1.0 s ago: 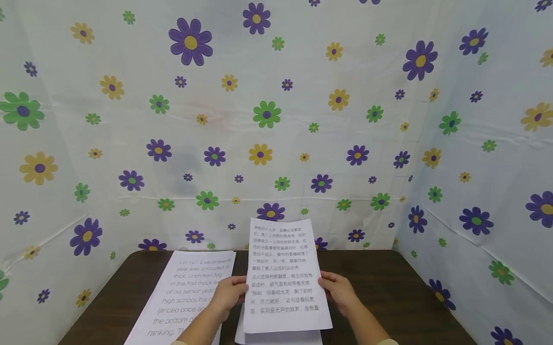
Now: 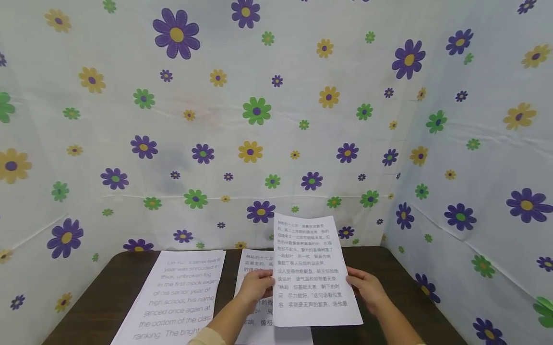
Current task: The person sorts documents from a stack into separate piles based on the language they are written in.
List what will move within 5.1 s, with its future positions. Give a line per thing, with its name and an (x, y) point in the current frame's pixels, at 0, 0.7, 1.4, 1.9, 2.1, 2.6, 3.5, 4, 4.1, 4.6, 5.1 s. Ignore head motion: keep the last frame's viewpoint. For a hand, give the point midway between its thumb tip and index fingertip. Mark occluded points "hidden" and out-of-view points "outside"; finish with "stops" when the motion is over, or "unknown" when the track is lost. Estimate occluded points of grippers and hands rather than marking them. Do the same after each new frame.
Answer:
sheet with small Chinese text: (312, 267) (335, 272) (350, 281) (350, 289) (350, 292) (348, 293) (343, 286) stops
left hand: (274, 280) (298, 282) (314, 292) (315, 301) (316, 304) (317, 305) (324, 299) (320, 291) (317, 288) (283, 266) (245, 263)
right hand: (346, 277) (370, 280) (384, 291) (384, 298) (383, 298) (383, 300) (379, 290) (377, 283) (375, 279) (349, 264) (324, 261)

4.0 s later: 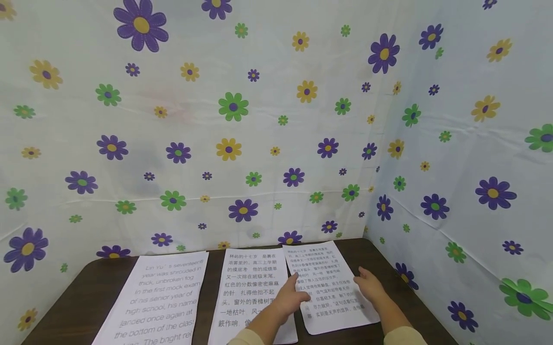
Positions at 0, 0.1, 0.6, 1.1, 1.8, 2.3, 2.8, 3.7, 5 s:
sheet with large Chinese text: (254, 292) (254, 292) (254, 292) (254, 292) (254, 292) (254, 292) (251, 292) (242, 293) (240, 281)
left hand: (304, 287) (301, 284) (266, 265) (227, 264) (205, 283) (210, 295) (210, 295) (207, 302) (205, 297)
right hand: (360, 276) (357, 271) (332, 259) (307, 257) (292, 270) (292, 282) (286, 281) (277, 291) (277, 277)

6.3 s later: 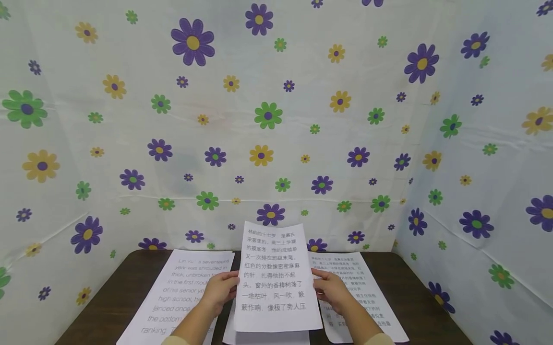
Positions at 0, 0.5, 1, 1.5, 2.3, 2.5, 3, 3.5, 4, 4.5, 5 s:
sheet with large Chinese text: (276, 274) (294, 272) (311, 274) (329, 280) (350, 294) (350, 296) (347, 297) (350, 292) stops
left hand: (237, 279) (256, 275) (272, 275) (290, 278) (313, 294) (314, 297) (317, 300) (328, 303) (329, 301) (315, 288) (283, 273)
right hand: (312, 281) (330, 279) (347, 280) (365, 285) (386, 298) (386, 299) (385, 297) (392, 294) (388, 289) (377, 277) (353, 269)

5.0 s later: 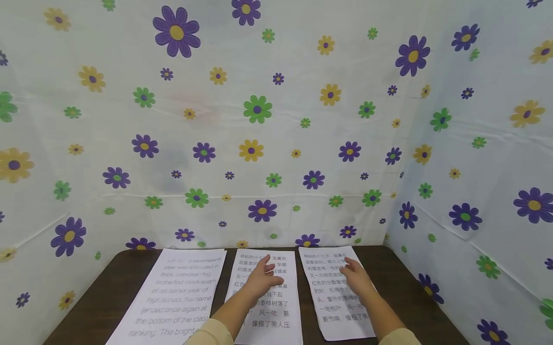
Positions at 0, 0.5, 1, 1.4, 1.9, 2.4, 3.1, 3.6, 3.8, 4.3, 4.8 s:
sheet with large Chinese text: (264, 294) (264, 294) (264, 294) (264, 294) (264, 294) (266, 292) (265, 289) (264, 289) (264, 290) (265, 281) (262, 275)
left hand: (275, 270) (243, 264) (221, 266) (217, 276) (223, 285) (227, 291) (227, 294) (227, 295) (227, 294) (227, 292) (224, 284)
right hand: (345, 265) (325, 264) (310, 266) (302, 271) (299, 279) (298, 284) (299, 288) (299, 288) (299, 288) (300, 282) (296, 278)

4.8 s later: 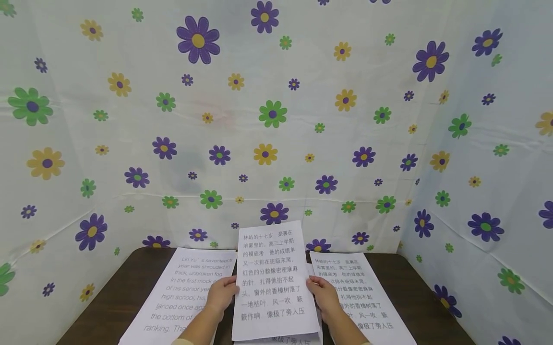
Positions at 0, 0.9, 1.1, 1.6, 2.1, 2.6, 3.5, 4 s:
sheet with large Chinese text: (274, 277) (280, 274) (287, 273) (311, 273) (330, 277) (343, 282) (353, 290) (355, 300)
left hand: (235, 285) (242, 278) (250, 276) (273, 275) (293, 278) (306, 283) (317, 291) (320, 298)
right hand: (307, 282) (315, 278) (323, 278) (347, 279) (366, 282) (380, 286) (393, 294) (393, 303)

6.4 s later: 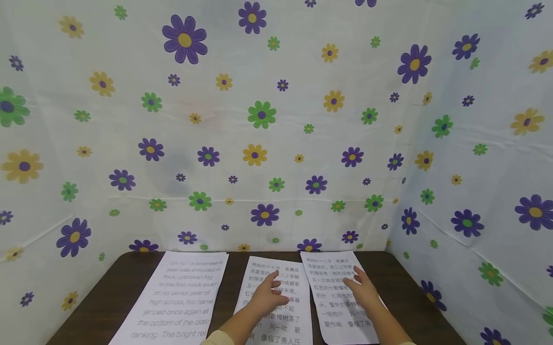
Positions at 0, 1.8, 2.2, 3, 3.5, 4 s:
sheet with large Chinese text: (273, 302) (273, 302) (269, 303) (259, 291) (267, 277) (280, 274)
left hand: (283, 288) (236, 293) (231, 299) (224, 290) (228, 280) (243, 278)

